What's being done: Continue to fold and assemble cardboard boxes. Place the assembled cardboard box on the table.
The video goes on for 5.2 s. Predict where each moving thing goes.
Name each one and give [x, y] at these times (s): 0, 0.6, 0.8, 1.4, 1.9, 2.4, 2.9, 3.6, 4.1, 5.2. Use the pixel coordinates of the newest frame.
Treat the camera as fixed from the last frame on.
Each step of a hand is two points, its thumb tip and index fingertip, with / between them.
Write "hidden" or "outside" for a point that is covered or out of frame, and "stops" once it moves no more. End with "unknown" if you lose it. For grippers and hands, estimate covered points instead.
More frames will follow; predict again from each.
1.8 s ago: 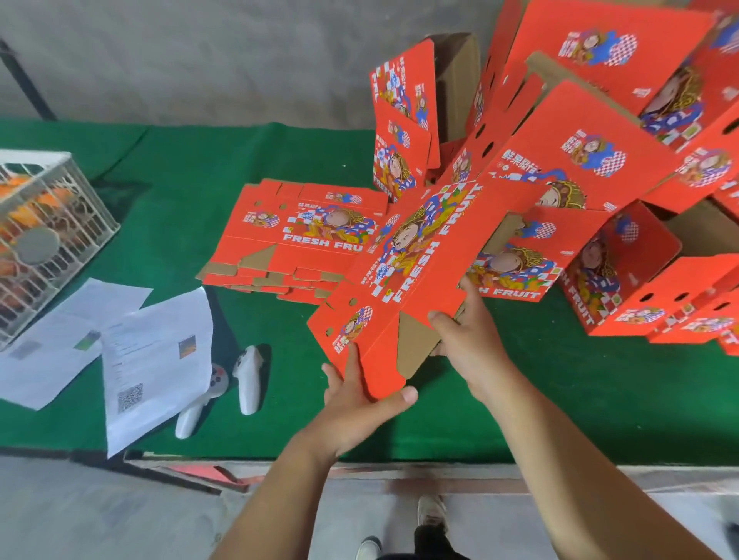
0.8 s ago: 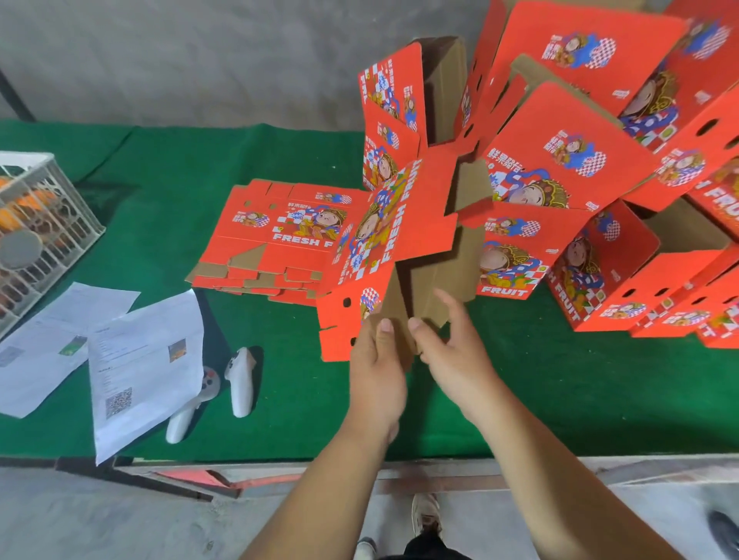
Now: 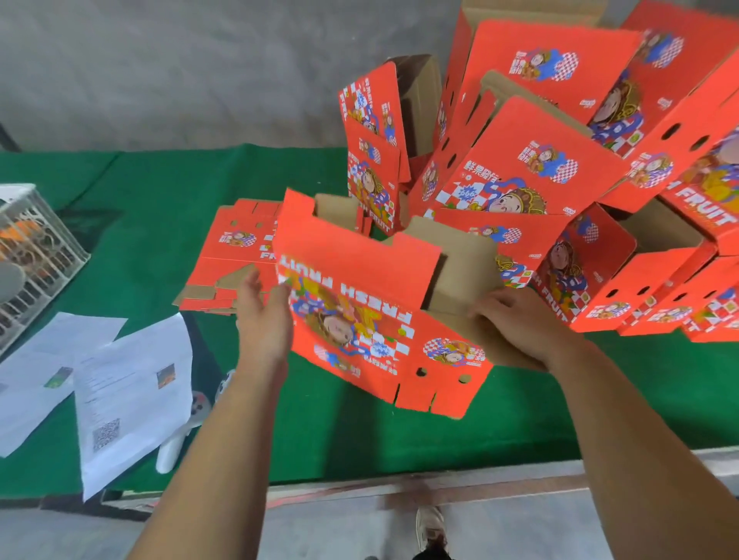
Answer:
red fresh fruit cardboard box: [381, 303] [367, 308] [363, 312] [383, 317] [380, 320] [378, 327] [378, 337] [374, 340] [375, 343] [407, 321]
left hand: [287, 282]/[261, 267] [238, 267]/[264, 269] [235, 281]/[264, 286] [310, 302]/[306, 280] [316, 296]/[293, 275] [328, 315]/[326, 294] [323, 300]/[306, 252] [335, 312]/[297, 253] [333, 313]/[292, 283] [343, 363]/[324, 341]
right hand: [473, 305]/[472, 323] [543, 247]/[501, 250] [554, 231]/[509, 233] [475, 248]/[452, 247] [471, 283]/[470, 257] [439, 322]/[431, 303] [440, 244]/[427, 275] [398, 299]/[434, 264] [392, 319]/[436, 270] [456, 365]/[459, 345]

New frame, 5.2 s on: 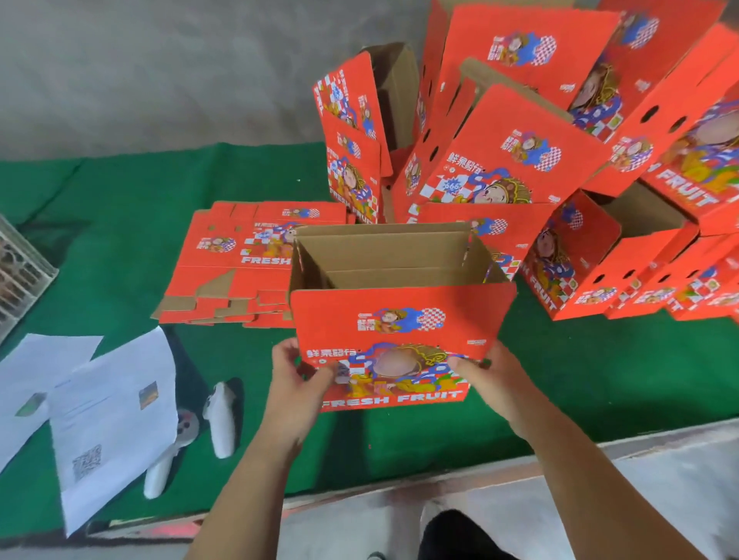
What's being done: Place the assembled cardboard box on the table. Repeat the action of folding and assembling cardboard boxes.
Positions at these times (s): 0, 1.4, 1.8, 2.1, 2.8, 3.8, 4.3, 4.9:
red fresh fruit cardboard box: [398, 321] [621, 329] stops
red fresh fruit cardboard box: [245, 256] [245, 256] [245, 256] [265, 257] [265, 249] [343, 289] [405, 298] [411, 287]
left hand: [334, 371]/[314, 349] [462, 304]/[465, 298] [369, 287]/[374, 282] [293, 295]/[288, 282] [289, 297]/[278, 267] [281, 296]/[222, 268] [401, 300]/[329, 263] [385, 264]/[375, 257]
right hand: [450, 364]/[452, 344] [502, 307]/[500, 309] [380, 295]/[373, 293] [329, 284]/[329, 281] [339, 265]/[339, 258] [487, 219]/[466, 241] [498, 230]/[489, 229] [456, 256]/[488, 214]

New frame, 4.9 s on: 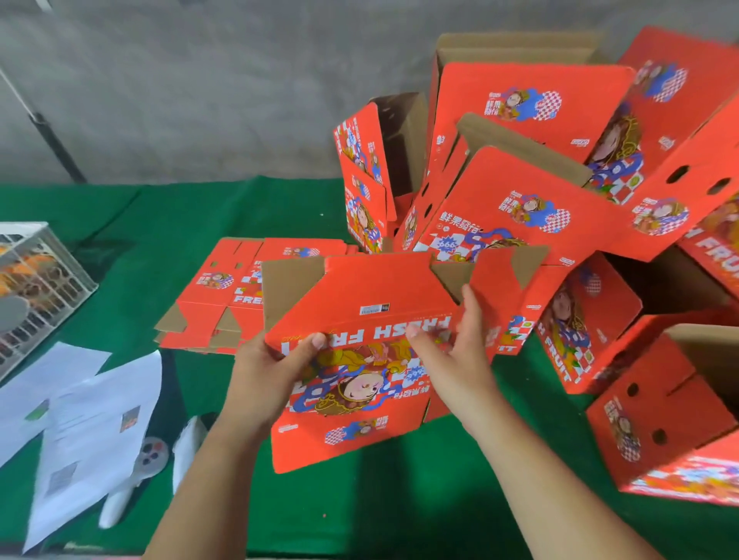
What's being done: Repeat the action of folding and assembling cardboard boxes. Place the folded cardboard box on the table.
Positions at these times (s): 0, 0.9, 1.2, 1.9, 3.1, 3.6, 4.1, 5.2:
red fresh fruit cardboard box: [387, 346] [333, 327] [289, 318] [368, 332] [391, 367] [384, 366] [382, 374] [385, 416]
left hand: [325, 333]/[319, 323] [279, 369]/[299, 333] [253, 393]/[257, 349] [327, 371]/[299, 328] [311, 370]/[318, 358] [306, 352]/[301, 331] [322, 349]/[323, 343] [333, 331]/[347, 341]
right hand: [406, 331]/[459, 282] [220, 399]/[357, 274] [188, 427]/[294, 284] [414, 303]/[412, 298] [475, 313]/[465, 323] [486, 309]/[496, 283] [458, 348]/[450, 292] [419, 371]/[446, 308]

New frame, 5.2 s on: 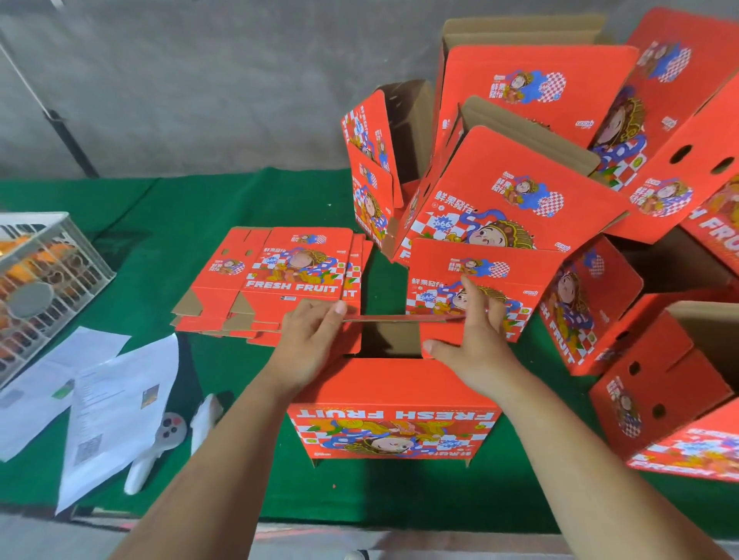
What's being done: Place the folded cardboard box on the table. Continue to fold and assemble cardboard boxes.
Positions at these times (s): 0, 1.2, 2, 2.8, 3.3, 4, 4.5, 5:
red fresh fruit cardboard box: [676, 393] [676, 393] [676, 393] [676, 393] [676, 393] outside outside outside
red fresh fruit cardboard box: [393, 387] [411, 370] [551, 376] [587, 378] [552, 380] [562, 381] [574, 379] [580, 367]
left hand: [343, 304]/[356, 316] [337, 345]/[315, 333] [488, 414]/[500, 367] [535, 381]/[506, 341] [491, 364]/[474, 337] [508, 362]/[496, 337] [522, 355]/[500, 328] [523, 346]/[502, 320]
right hand: [425, 345]/[451, 286] [487, 355]/[493, 329] [607, 448]/[647, 418] [485, 425]/[591, 412] [562, 441]/[558, 434] [708, 466]/[663, 448] [665, 453]/[661, 441] [710, 455]/[679, 440]

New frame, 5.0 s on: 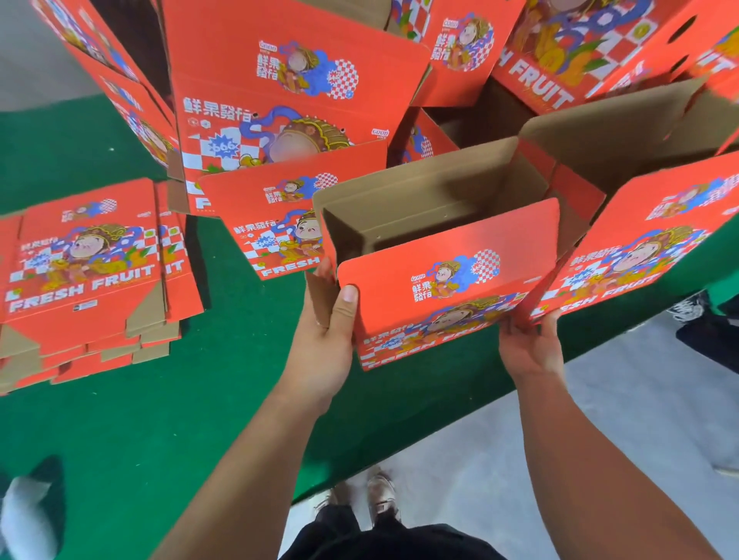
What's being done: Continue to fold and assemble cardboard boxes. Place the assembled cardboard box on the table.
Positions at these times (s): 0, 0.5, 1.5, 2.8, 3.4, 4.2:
red fresh fruit cardboard box: [641, 202] [689, 219] hidden hidden hidden hidden
red fresh fruit cardboard box: [441, 256] [520, 245] [492, 253] stops
red fresh fruit cardboard box: [67, 277] [67, 277] [67, 277] [92, 285] [177, 292] [170, 337]
left hand: [352, 286]/[330, 255] [428, 274]/[402, 240] [254, 351]/[264, 344] [12, 364]/outside [23, 419]/[17, 388] outside
right hand: [546, 303]/[524, 296] [539, 287]/[508, 278] [260, 344]/[242, 349] [170, 305]/[177, 291] [250, 319]/[253, 292] [232, 299]/[243, 288]

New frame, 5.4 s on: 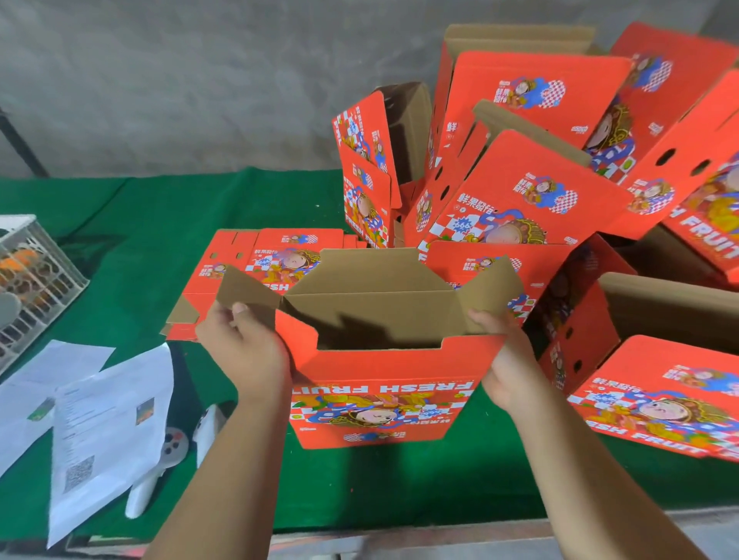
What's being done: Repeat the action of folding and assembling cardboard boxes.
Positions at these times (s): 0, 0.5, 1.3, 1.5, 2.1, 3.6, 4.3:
red fresh fruit cardboard box: [375, 352] [374, 349] [370, 347] [373, 350] [377, 355] [383, 382] [396, 376]
left hand: [238, 311]/[250, 322] [281, 303]/[261, 277] [345, 317]/[337, 292] [338, 308]/[334, 299] [337, 297]/[319, 284] [330, 321]/[299, 318] [331, 369]/[344, 368]
right hand: [468, 316]/[463, 304] [440, 316]/[457, 275] [381, 336]/[415, 262] [405, 340]/[458, 262] [415, 319]/[421, 330] [411, 364]/[441, 313] [456, 349]/[460, 313]

